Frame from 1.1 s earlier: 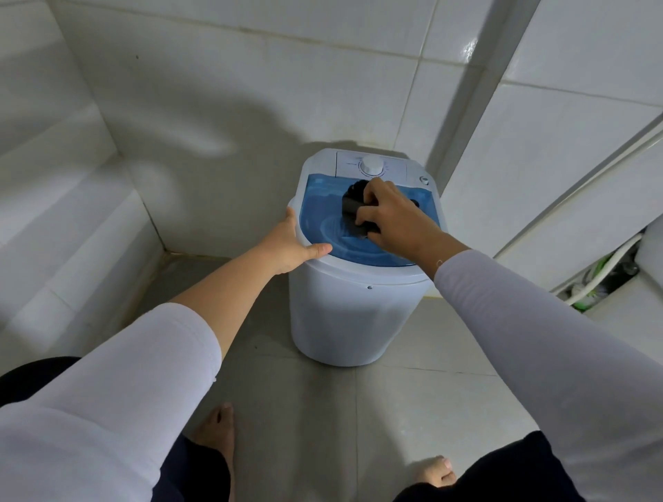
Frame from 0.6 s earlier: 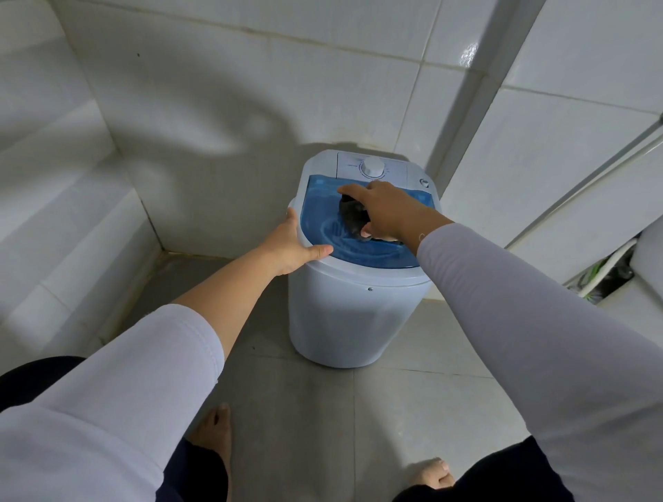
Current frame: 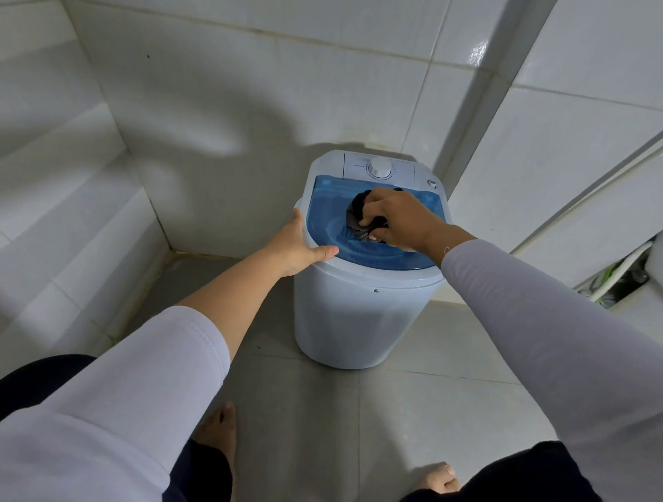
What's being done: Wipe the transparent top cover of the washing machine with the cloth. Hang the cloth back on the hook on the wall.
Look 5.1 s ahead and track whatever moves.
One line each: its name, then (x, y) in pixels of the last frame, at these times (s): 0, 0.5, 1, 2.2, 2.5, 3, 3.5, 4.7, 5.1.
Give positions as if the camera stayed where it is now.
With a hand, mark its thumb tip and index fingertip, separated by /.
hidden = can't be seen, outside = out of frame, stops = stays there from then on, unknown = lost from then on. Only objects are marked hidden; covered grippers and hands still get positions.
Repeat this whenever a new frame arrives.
dark grey cloth with red lining: (362, 215) (380, 218) (371, 203) (393, 225) (371, 233) (395, 272) (430, 218) (250, 109) outside
left hand: (338, 246)/(298, 204) (338, 245)/(300, 204) (338, 246)/(297, 203) (337, 247)/(302, 206) (334, 240)/(295, 206) (327, 241)/(300, 211) (406, 202)/(390, 195) (228, 59)/(231, 62) outside
right hand: (374, 233)/(365, 223) (396, 233)/(383, 227) (386, 209)/(365, 166) (411, 229)/(385, 215) (386, 244)/(362, 225) (411, 282)/(382, 273) (429, 202)/(443, 178) (268, 66)/(267, 69) outside

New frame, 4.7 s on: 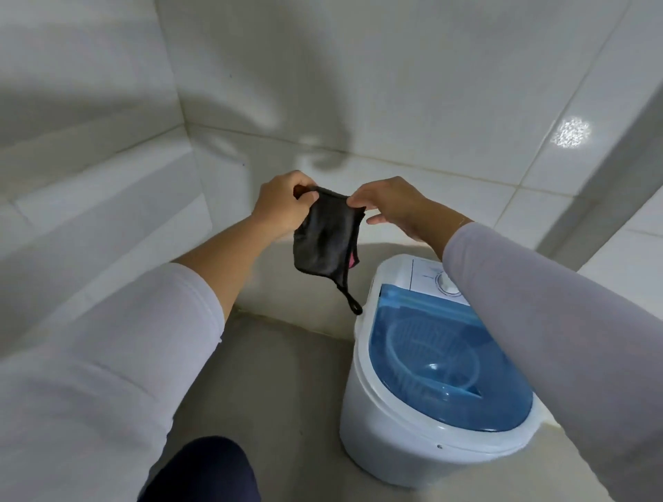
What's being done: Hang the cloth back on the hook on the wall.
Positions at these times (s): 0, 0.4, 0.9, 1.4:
dark grey cloth with red lining: (327, 236) (290, 80) outside outside
left hand: (313, 192)/(315, 189) (271, 28)/(285, 29) outside outside
right hand: (349, 202)/(348, 207) (306, 4)/outside outside outside

